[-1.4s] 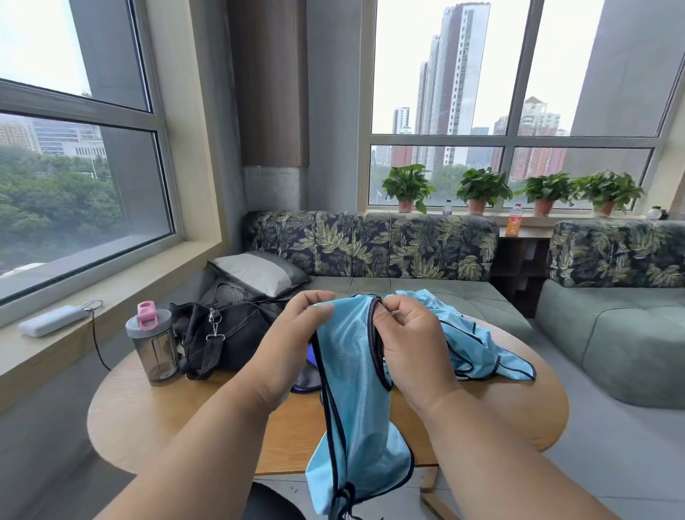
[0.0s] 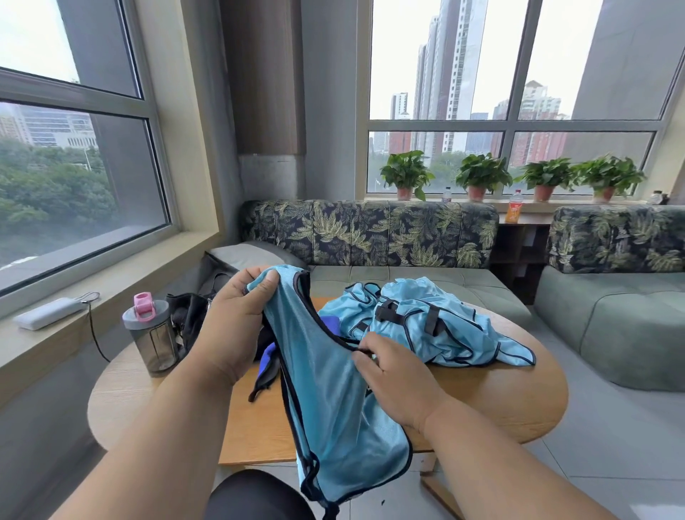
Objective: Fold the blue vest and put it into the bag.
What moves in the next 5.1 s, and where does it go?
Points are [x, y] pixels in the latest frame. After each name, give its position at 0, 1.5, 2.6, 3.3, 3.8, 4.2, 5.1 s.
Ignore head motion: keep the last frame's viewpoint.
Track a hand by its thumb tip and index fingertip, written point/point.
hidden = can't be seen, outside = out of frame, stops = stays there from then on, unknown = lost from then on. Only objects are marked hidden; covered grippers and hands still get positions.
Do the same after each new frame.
light blue vest with black trim: [332, 391] [347, 362] [345, 372] [365, 374] [359, 376] [351, 372] [352, 400]
left hand: [277, 272]/[283, 275] [266, 291]/[263, 286] [263, 310]/[267, 311] [314, 381]/[326, 359] [311, 351]/[304, 362] [284, 305]/[277, 312] [337, 328]/[322, 327]
right hand: [358, 353]/[368, 368] [394, 325]/[406, 323] [388, 329]/[393, 327] [388, 306]/[391, 311] [389, 311]/[394, 314] [389, 334]/[396, 335] [350, 318]/[340, 323]

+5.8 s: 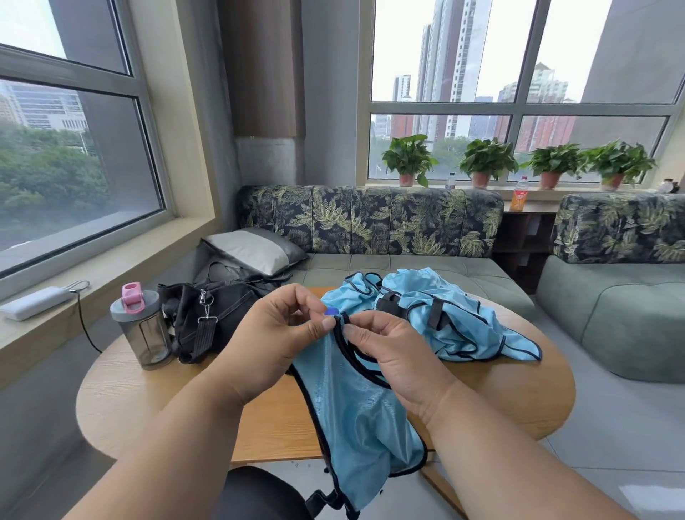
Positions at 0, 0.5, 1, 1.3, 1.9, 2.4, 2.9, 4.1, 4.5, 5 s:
light blue vest with black trim: [353, 410] [354, 412] [359, 409] [358, 408] [346, 404] [326, 394] [325, 380] [347, 369] [349, 361] [342, 382]
left hand: [336, 322]/[323, 317] [336, 323]/[323, 321] [322, 326]/[328, 316] [316, 324]/[318, 340] [304, 293]/[311, 311] [278, 268]/[288, 288] [227, 271]/[240, 289] [300, 319]/[333, 338] [303, 298]/[326, 303] [303, 284]/[318, 287]
right hand: [345, 328]/[339, 326] [341, 333]/[334, 326] [354, 323]/[346, 321] [356, 321]/[351, 320] [356, 326]/[353, 324] [360, 382]/[346, 382] [379, 356]/[386, 366] [370, 296]/[364, 284] [396, 279]/[376, 265] [396, 299]/[373, 291]

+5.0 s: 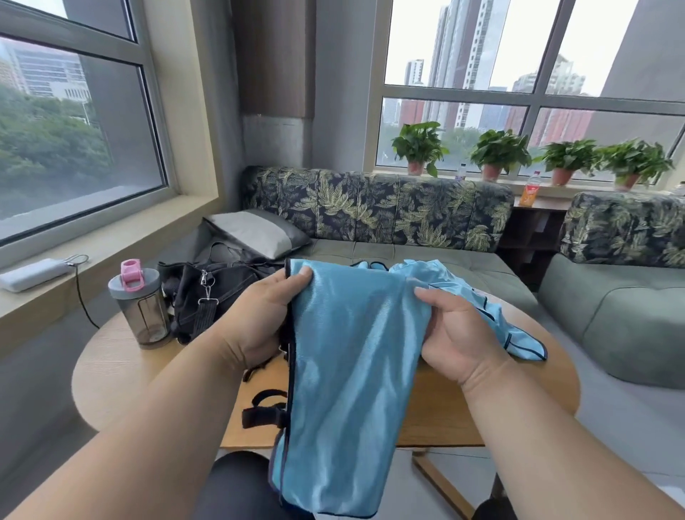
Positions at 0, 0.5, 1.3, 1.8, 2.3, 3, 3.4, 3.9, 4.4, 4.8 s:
light blue vest with black trim: [348, 375] [347, 388] [372, 392] [376, 393] [350, 393] [381, 406] [373, 404] [362, 380] [337, 259] [312, 371]
left hand: [312, 271]/[328, 275] [314, 272]/[325, 277] [310, 326]/[363, 342] [325, 348]/[350, 345] [297, 311]/[279, 304] [318, 362]/[340, 347] [311, 335]/[309, 327] [302, 316]/[294, 314] [280, 213]/[281, 210] [258, 422]/[264, 404]
right hand: [409, 291]/[384, 282] [389, 332]/[359, 324] [402, 313]/[377, 310] [415, 319]/[388, 316] [396, 337]/[392, 316] [420, 322]/[411, 320] [417, 319]/[404, 323] [409, 319]/[426, 330] [385, 214]/[402, 231] [358, 407]/[368, 409]

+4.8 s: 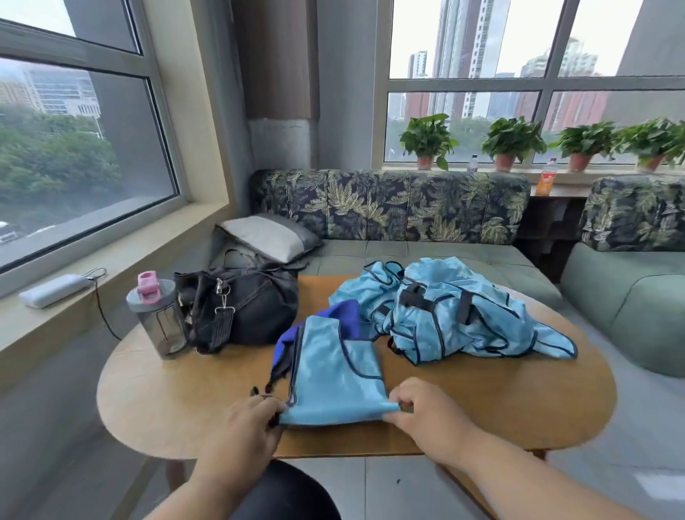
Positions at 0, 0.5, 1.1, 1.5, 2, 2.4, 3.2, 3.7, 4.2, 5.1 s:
light blue vest with black trim: [332, 381] [338, 407] [348, 411] [348, 388] [351, 392] [353, 392] [382, 324] [355, 405] [358, 419] [344, 410]
left hand: [280, 434]/[285, 416] [281, 471]/[287, 455] [287, 393]/[297, 389] [300, 345]/[311, 343] [335, 406]/[328, 379] [335, 402]/[327, 369] [304, 387]/[292, 358] [312, 437]/[329, 405] [325, 445]/[340, 427] [302, 392]/[306, 410]
right hand: [382, 416]/[392, 419] [392, 450]/[395, 451] [402, 394]/[396, 402] [382, 344]/[385, 362] [375, 384]/[401, 399] [372, 396]/[369, 389] [396, 296]/[383, 283] [379, 443]/[340, 419] [399, 473]/[369, 414] [376, 401]/[369, 411]

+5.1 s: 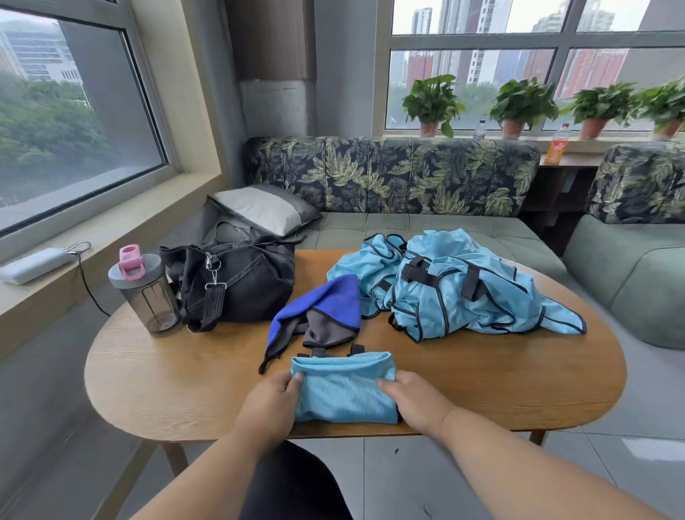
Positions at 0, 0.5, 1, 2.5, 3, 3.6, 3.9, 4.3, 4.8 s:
light blue vest with black trim: [342, 389] [342, 384] [343, 386] [310, 382] [323, 369] [327, 370] [329, 375] [339, 348] [324, 331]
black duffel bag: [231, 282] [231, 282] [231, 282] [231, 282] [234, 277] [236, 281] [237, 290] [236, 299] [224, 332]
left hand: [298, 371]/[303, 389] [297, 360]/[293, 388] [312, 363]/[295, 383] [254, 338]/[247, 324] [239, 313]/[209, 314] [229, 335]/[226, 342] [222, 358]/[216, 367] [215, 394]/[202, 402] [157, 448]/[150, 464]
right hand: [376, 380]/[369, 390] [375, 362]/[395, 383] [369, 365]/[377, 381] [332, 365]/[328, 360] [347, 356]/[339, 353] [349, 356]/[342, 352] [351, 360]/[345, 357] [361, 338]/[352, 334] [348, 320]/[340, 314]

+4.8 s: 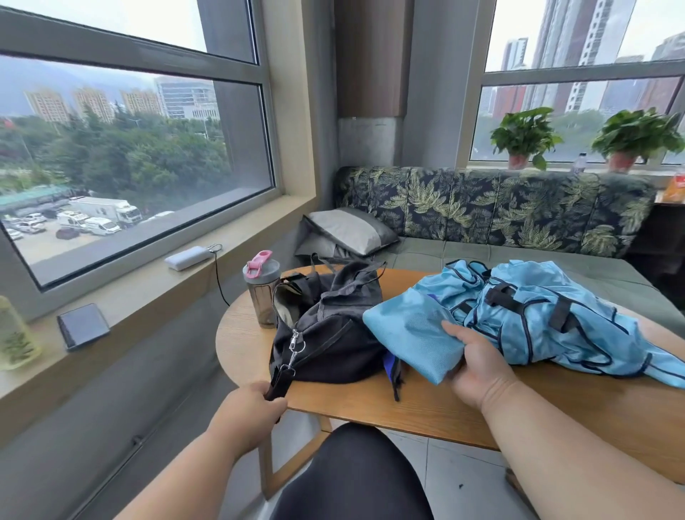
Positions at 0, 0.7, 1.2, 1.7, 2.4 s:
light blue vest with black trim: [414, 332] [409, 309] [383, 291] [374, 304] [385, 303]
black duffel bag: [326, 324] [334, 334] [339, 356] [346, 370] [343, 361]
left hand: [277, 402]/[271, 413] [318, 307]/[306, 297] [340, 351]/[333, 369] [303, 350]/[301, 351] [303, 287]/[307, 284]
right hand: [437, 326]/[430, 320] [433, 303]/[422, 297] [407, 283]/[400, 278] [391, 295]/[397, 287] [406, 293]/[398, 286]

